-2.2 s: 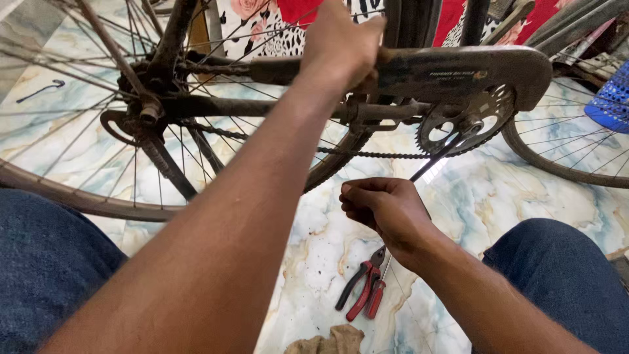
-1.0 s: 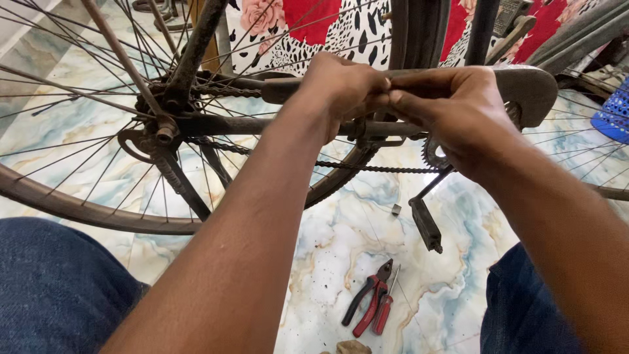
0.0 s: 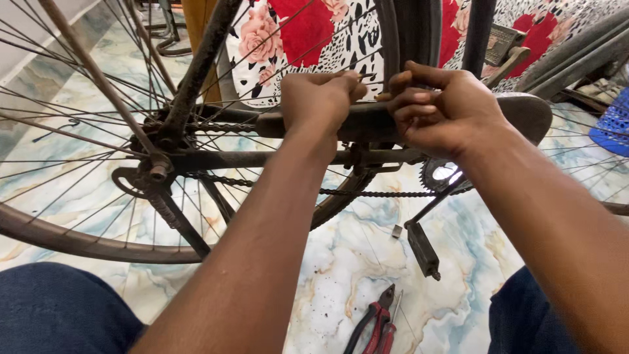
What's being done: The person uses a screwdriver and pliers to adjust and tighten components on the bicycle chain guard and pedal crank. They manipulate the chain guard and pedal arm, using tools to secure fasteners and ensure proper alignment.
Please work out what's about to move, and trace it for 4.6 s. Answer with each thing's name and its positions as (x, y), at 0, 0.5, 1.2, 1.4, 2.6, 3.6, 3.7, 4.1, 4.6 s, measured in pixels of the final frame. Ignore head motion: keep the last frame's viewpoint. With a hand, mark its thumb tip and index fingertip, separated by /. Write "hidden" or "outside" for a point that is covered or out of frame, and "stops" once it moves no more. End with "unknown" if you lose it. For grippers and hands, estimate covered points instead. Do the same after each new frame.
left hand: (356, 74)/(355, 80) (359, 64)/(352, 70) (361, 47)/(359, 52) (363, 45)/(360, 45) (364, 32)/(363, 44) (366, 30)/(364, 43) (369, 27)/(369, 45) (377, 28)/(390, 45) (367, 33)/(377, 44)
right hand: (411, 62)/(409, 74) (399, 55)/(391, 58) (389, 44)/(385, 46) (388, 43)/(383, 44) (392, 42)/(384, 41) (388, 41)/(376, 40) (391, 39)/(378, 40) (399, 48)/(388, 50) (397, 61)/(392, 41)

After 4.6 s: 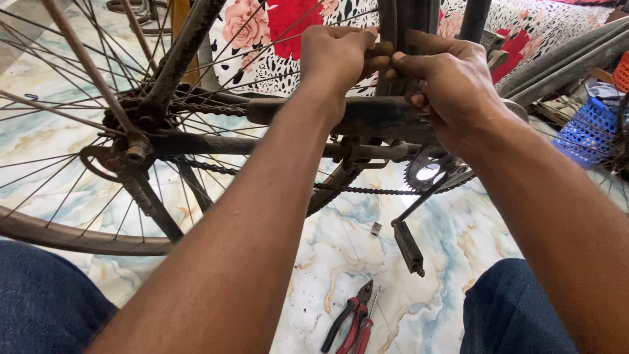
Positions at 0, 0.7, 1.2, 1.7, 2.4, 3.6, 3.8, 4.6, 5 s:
left hand: (372, 27)/(380, 39) (355, 48)/(369, 51) (353, 51)/(357, 50) (361, 68)/(363, 56) (373, 47)/(367, 37) (379, 33)/(371, 38) (374, 38)/(369, 36) (378, 25)/(370, 52) (376, 22)/(362, 44)
right hand: (401, 56)/(396, 38) (377, 67)/(378, 53) (402, 67)/(414, 55) (398, 71)/(402, 72) (393, 54)/(390, 49) (387, 52)/(389, 49) (386, 52)/(388, 50) (386, 54)/(390, 48) (386, 53)/(386, 44)

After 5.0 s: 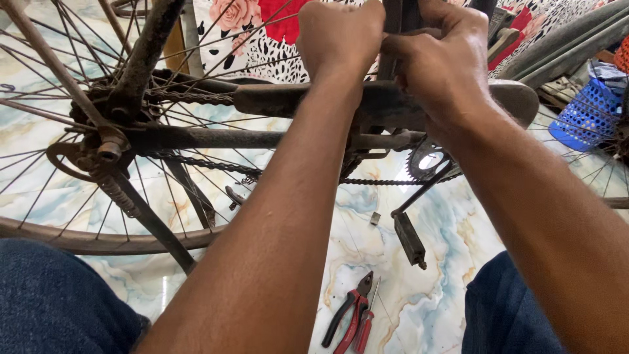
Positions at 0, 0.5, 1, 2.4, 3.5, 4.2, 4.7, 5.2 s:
left hand: (371, 3)/(355, 27) (371, 3)/(366, 38) (374, 11)/(369, 37) (376, 10)/(374, 34) (379, 5)/(373, 16) (428, 43)/(417, 39) (377, 243)/(367, 241) (360, 338)/(333, 299)
right hand: (382, 37)/(382, 27) (387, 42)/(391, 12) (386, 42)/(407, 1) (383, 38)/(385, 23) (383, 33)/(389, 9) (419, 73)/(425, 39) (388, 267)/(378, 267) (346, 308)/(384, 303)

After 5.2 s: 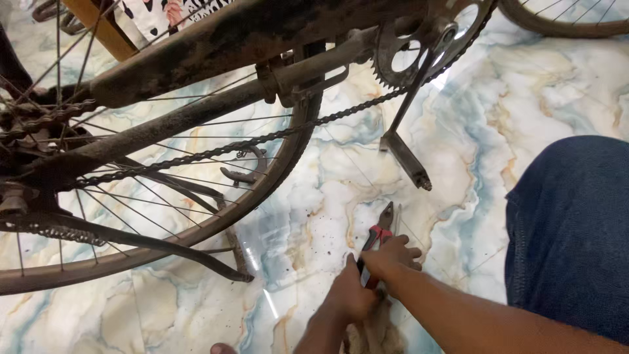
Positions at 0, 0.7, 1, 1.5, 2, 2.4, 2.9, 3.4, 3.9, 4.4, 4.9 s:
red and black pliers: (377, 239) (365, 252) (360, 253) (319, 280) (337, 296) (331, 277) (322, 258) (348, 259) (248, 252) outside hidden
red-handled screwdriver: (397, 224) (392, 240) (372, 244) (353, 257) (384, 311) (372, 309) (349, 259) (371, 260) (252, 198) hidden hidden
brown cloth rag: (369, 332) (377, 323) (370, 325) (364, 333) (380, 333) (366, 339) hidden hidden hidden hidden hidden
left hand: (379, 292)/(349, 255) (379, 295)/(371, 295) (375, 292)/(364, 294) (356, 320)/(337, 314) (352, 334)/(337, 328) (343, 296)/(351, 309) (331, 265)/(336, 276) (326, 250)/(326, 258) (266, 294)/(279, 294) unknown
right hand: (361, 263)/(406, 246) (364, 263)/(385, 259) (355, 276)/(358, 283) (349, 285)/(352, 295) (363, 329)/(369, 328) (350, 313)/(354, 320) (347, 273)/(360, 274) (360, 271)/(364, 274) (265, 281)/(300, 263) unknown

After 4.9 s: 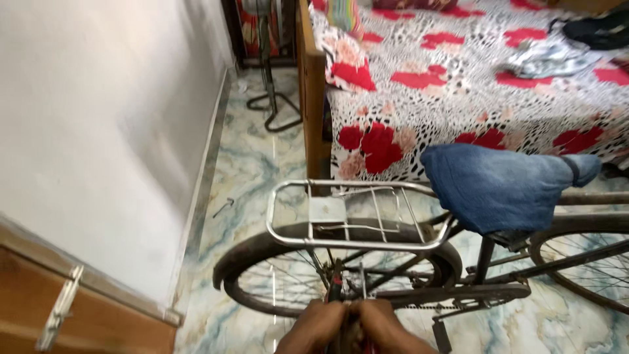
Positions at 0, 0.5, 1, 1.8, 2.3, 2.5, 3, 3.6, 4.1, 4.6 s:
red and black pliers: (335, 286) (188, 252) (205, 144) (249, 29) (313, 14) (362, 21) (458, 21) (548, 91) (584, 174) (545, 211)
red-handled screwdriver: (365, 290) (241, 262) (231, 189) (273, 92) (327, 75) (367, 80) (445, 76) (534, 136) (565, 205) (528, 233)
brown cloth rag: (351, 332) (277, 268) (215, 214) (328, 308) stops
left hand: (341, 311)/(338, 312) (236, 283)/(229, 284) (237, 187)/(234, 196) (296, 121)/(295, 131) (344, 102)/(344, 113) (377, 110)/(375, 120) (444, 129)/(438, 137) (488, 182)/(487, 193) (502, 219)/(503, 234) (485, 229)/(477, 234)
right hand: (354, 308)/(353, 321) (252, 301)/(249, 287) (246, 190)/(242, 193) (314, 133)/(308, 135) (362, 118)/(356, 121) (393, 123)/(385, 124) (469, 131)/(452, 138) (504, 181)/(494, 186) (519, 226)/(512, 228) (497, 235)/(491, 233)

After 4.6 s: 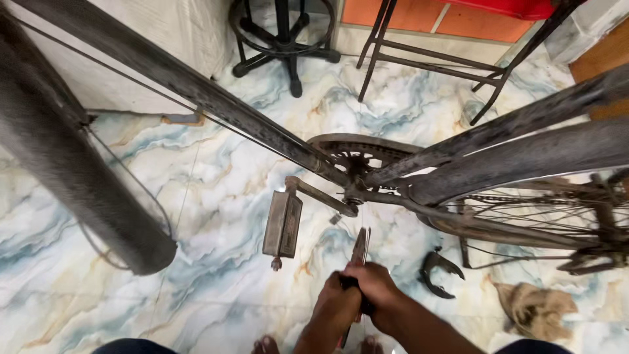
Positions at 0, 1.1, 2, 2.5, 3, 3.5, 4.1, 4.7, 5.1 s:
red and black pliers: (356, 264) (344, 224) (362, 268) stops
red-handled screwdriver: (368, 251) (355, 237) (373, 285) stops
small metal clip: (334, 219) (334, 219) (358, 215) (431, 195) (413, 200) (407, 186) (417, 173) (418, 174) hidden
left hand: (354, 289)/(354, 288) (344, 225)/(335, 214) (350, 200)/(349, 212) (480, 211)/(458, 221) (373, 138)/(371, 143) (391, 158)/(394, 158) (411, 151)/(415, 143) (409, 145)/(418, 147) (406, 144)/(417, 145)
right hand: (346, 271)/(342, 278) (355, 213)/(360, 204) (350, 215)/(354, 207) (423, 186)/(435, 174) (407, 191)/(410, 185) (406, 176)/(408, 169) (436, 168)/(442, 159) (428, 161)/(430, 158) (427, 158)/(431, 157)

